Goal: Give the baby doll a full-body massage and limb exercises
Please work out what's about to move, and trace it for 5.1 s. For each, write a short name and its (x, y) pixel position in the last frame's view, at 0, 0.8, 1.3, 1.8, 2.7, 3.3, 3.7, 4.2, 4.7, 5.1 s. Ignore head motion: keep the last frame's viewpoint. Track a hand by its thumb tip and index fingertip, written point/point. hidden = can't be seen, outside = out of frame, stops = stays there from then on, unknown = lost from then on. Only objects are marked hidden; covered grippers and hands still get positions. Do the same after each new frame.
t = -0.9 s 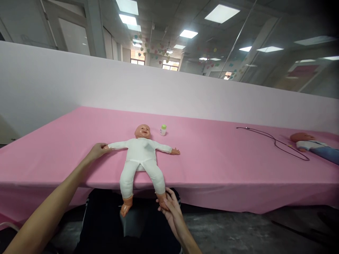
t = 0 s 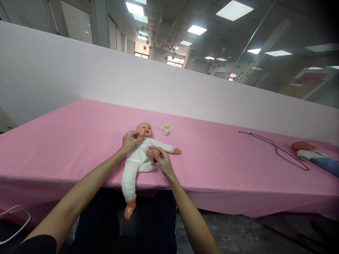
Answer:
left hand: (143, 137)/(140, 137) (140, 135)/(139, 133) (115, 131)/(114, 132) (140, 140)/(137, 139) (132, 134)/(128, 134) (112, 135)/(110, 138) (128, 132)/(125, 132) (133, 138)/(131, 137) (128, 135)/(126, 134) (144, 137)/(143, 135)
right hand: (154, 152)/(150, 149) (153, 162)/(150, 156) (166, 203)/(162, 193) (149, 154)/(148, 152) (152, 162)/(151, 158) (167, 199)/(164, 189) (159, 170)/(156, 164) (163, 176)/(159, 168) (162, 188)/(157, 179) (147, 153)/(145, 151)

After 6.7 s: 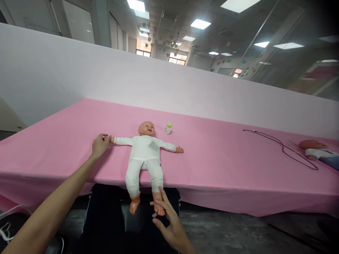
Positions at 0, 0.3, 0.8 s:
left hand: (110, 136)/(107, 135) (108, 139)/(107, 141) (131, 134)/(130, 131)
right hand: (155, 220)/(155, 201) (151, 227)/(156, 204) (168, 185)/(166, 186)

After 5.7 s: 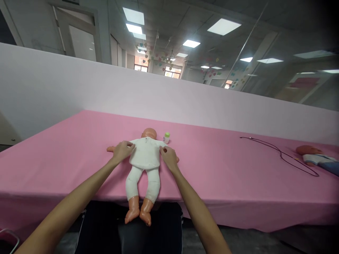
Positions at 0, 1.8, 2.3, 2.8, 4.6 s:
left hand: (137, 144)/(136, 147) (159, 126)/(168, 131) unknown
right hand: (160, 146)/(160, 153) (166, 134)/(165, 132) (152, 128)/(156, 122) (150, 143)/(148, 141) (147, 160)/(145, 160)

